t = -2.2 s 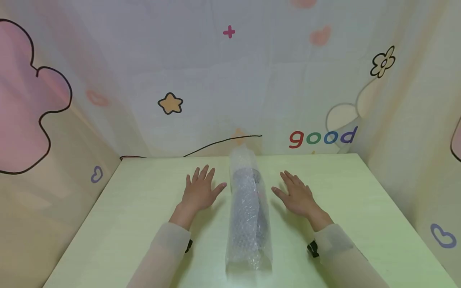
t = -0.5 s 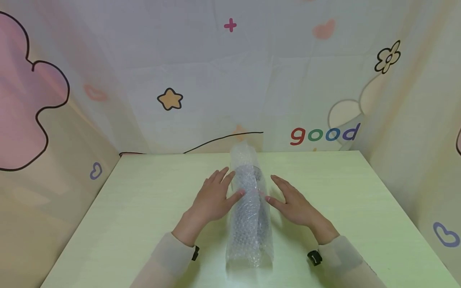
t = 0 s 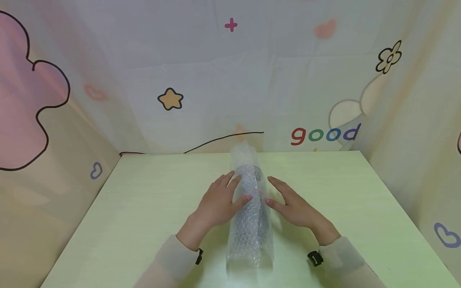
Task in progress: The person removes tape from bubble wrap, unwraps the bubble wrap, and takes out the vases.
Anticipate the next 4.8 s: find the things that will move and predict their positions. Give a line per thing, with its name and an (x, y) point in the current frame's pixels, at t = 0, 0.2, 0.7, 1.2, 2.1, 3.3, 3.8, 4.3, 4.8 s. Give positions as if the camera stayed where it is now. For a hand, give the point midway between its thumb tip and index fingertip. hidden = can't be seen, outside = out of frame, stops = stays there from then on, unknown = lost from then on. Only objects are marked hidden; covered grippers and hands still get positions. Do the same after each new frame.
left hand: (247, 184) (249, 185) (256, 190) (257, 192) (253, 189) stops
right hand: (267, 185) (265, 187) (261, 189) (258, 189) stops

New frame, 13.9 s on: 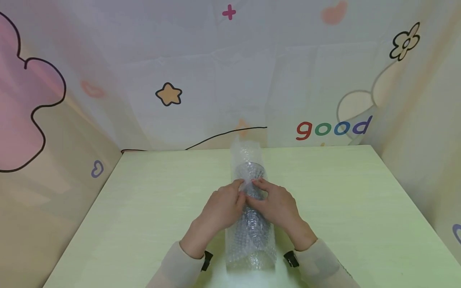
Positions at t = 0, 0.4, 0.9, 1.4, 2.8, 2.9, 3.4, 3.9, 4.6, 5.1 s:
clear bubble wrap sheet: (250, 205) (249, 205) (248, 205) (246, 205) (243, 205) (243, 205) (241, 205) (240, 205) stops
left hand: (245, 184) (243, 182) (240, 181) (236, 181) (227, 178) (226, 178) (226, 180) (225, 179) (222, 178) (218, 179)

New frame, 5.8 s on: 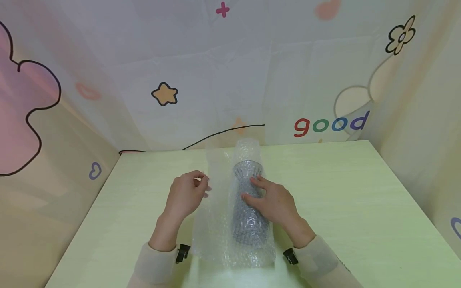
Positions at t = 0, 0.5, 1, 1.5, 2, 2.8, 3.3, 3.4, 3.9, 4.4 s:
left hand: (213, 177) (209, 178) (205, 178) (206, 181) (205, 183) (205, 186) (202, 188) (201, 188) (199, 192) (199, 194)

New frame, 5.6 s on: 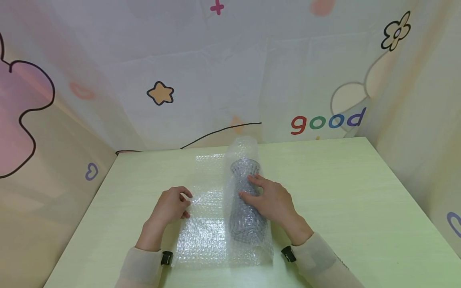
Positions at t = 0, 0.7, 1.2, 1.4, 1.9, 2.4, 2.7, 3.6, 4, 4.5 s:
left hand: (196, 197) (198, 197) (197, 201) (197, 201) (199, 201) (200, 201) (202, 199) (204, 201) stops

